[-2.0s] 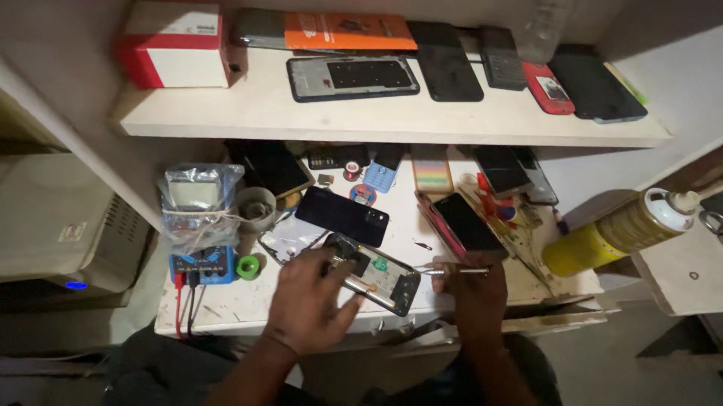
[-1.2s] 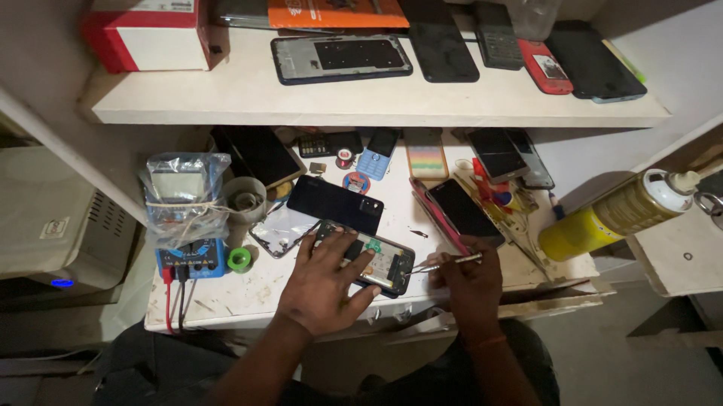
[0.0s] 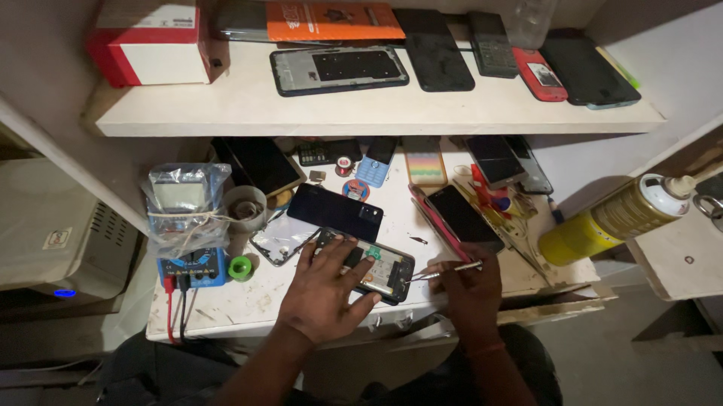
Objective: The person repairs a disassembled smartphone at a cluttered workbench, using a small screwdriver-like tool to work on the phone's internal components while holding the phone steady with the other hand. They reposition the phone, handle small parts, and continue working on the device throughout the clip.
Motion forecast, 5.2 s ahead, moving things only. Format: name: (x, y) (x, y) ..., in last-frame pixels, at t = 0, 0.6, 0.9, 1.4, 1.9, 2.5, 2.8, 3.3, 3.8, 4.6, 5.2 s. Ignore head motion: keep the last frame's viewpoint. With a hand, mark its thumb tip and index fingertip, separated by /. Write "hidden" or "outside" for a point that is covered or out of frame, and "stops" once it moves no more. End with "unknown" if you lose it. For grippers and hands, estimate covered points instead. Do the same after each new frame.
metal tweezers: (447, 272) (449, 272) (449, 272) (433, 269) (429, 263) (430, 267) (424, 264) (429, 268) stops
right hand: (444, 268)/(462, 249) (445, 269)/(462, 248) (445, 268)/(464, 248) (419, 276)/(427, 258) (414, 275)/(428, 260) (415, 273)/(413, 248) (409, 274)/(415, 266) (411, 272)/(424, 265) (416, 274)/(423, 260) (416, 269)/(419, 245) (416, 274)/(426, 263)

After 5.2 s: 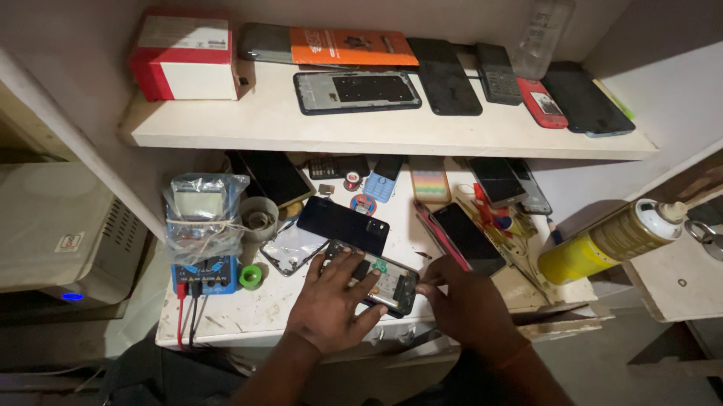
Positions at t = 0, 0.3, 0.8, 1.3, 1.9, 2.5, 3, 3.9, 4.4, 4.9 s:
metal tweezers: (432, 283) (435, 283) (438, 239) (441, 238) (457, 275) (454, 275) (453, 276) (449, 273) (444, 273) (439, 274)
left hand: (381, 312)/(373, 275) (380, 312)/(372, 276) (380, 313)/(371, 276) (380, 312)/(373, 276) (379, 311)/(371, 274) (380, 312)/(371, 275) (380, 312)/(371, 275) (380, 312)/(372, 275) (381, 310)/(385, 267) (381, 325)/(403, 280)
right hand: (419, 288)/(429, 277) (427, 284)/(436, 273) (429, 240)/(444, 232) (432, 239)/(444, 232) (447, 269)/(467, 264) (443, 269)/(464, 263) (445, 271)/(465, 262) (438, 272)/(460, 257) (429, 276)/(444, 258) (427, 277)/(441, 264)

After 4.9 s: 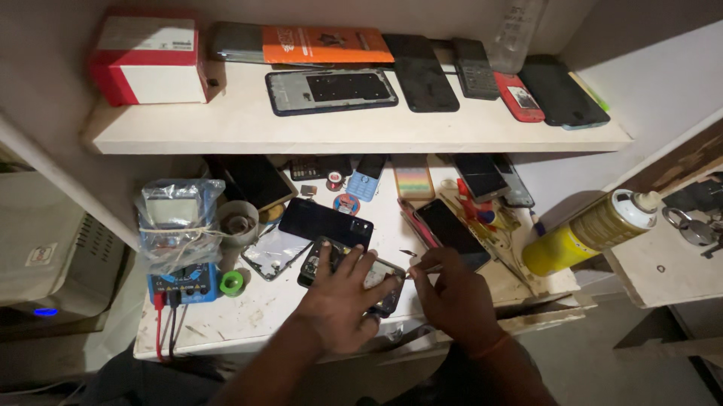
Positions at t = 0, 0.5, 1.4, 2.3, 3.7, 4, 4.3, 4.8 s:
metal tweezers: (426, 271) (432, 273) (426, 274) (411, 265) stops
left hand: (370, 324)/(391, 278) (377, 321)/(388, 277) (381, 322)/(370, 283) stops
right hand: (414, 274)/(427, 260) (422, 274)/(437, 259) (414, 276)/(430, 259) (403, 272)/(409, 251) (398, 268)/(415, 257) (400, 271)/(413, 255) (400, 276)/(416, 253) (401, 268)/(417, 257)

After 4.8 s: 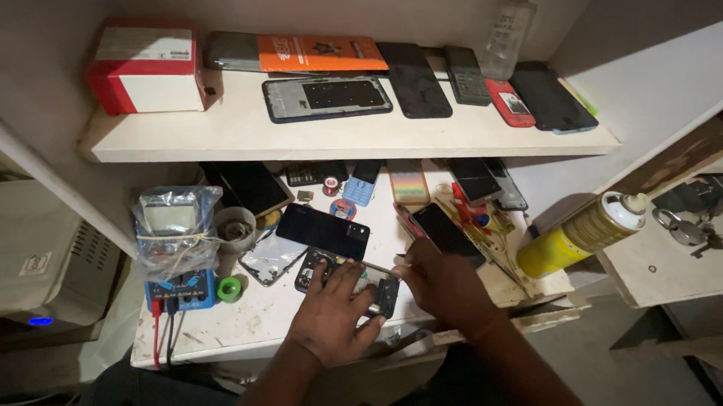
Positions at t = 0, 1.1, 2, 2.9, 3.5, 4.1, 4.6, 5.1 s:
metal tweezers: (406, 267) (415, 258) (411, 223) (411, 223) (413, 226) (416, 223) (409, 226) (365, 247)
left hand: (379, 321)/(370, 289) (334, 308)/(328, 270) (314, 298)/(303, 266) (312, 294)/(294, 271) stops
right hand: (398, 272)/(413, 260) (395, 262)/(413, 254) (403, 221)/(419, 208) (406, 219)/(422, 212) (407, 222)/(425, 215) (411, 221)/(427, 211) (405, 226)/(422, 212) (363, 245)/(380, 223)

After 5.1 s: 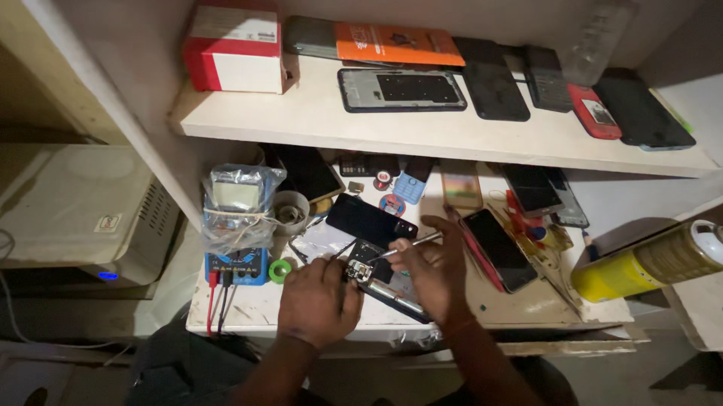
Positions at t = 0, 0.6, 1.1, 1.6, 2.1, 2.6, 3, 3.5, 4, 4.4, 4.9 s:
metal tweezers: (407, 246) (399, 251) (399, 252) (399, 254) (399, 254) (398, 253) (398, 252) (393, 253) (376, 250) hidden hidden
right hand: (405, 244)/(424, 223) (391, 251)/(407, 227) (390, 251)/(407, 228) (391, 256)/(407, 231) (389, 257)/(407, 230) (387, 257)/(404, 228) (387, 256)/(403, 228) (380, 257)/(395, 225) (368, 259)/(367, 239) (361, 266)/(373, 257) (357, 262)/(366, 248)

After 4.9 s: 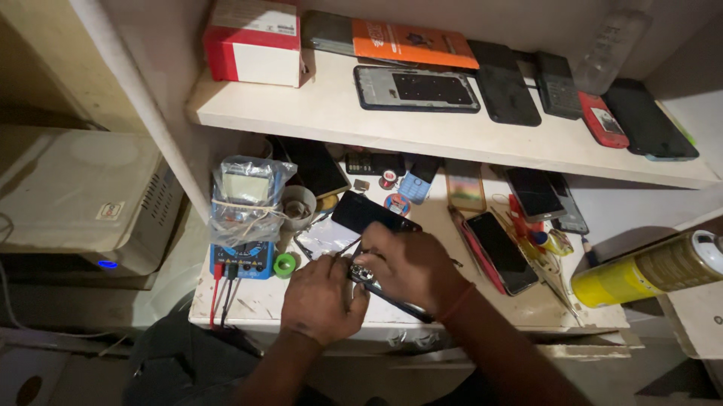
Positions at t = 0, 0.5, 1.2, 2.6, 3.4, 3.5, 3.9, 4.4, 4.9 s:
right hand: (359, 260)/(369, 247) (358, 260)/(361, 245) (354, 258)/(369, 247) (461, 252)/(474, 251) (452, 242)/(465, 239) (452, 243)/(465, 240) (458, 248)/(470, 248) (452, 245)/(466, 241) (458, 244)/(471, 243)

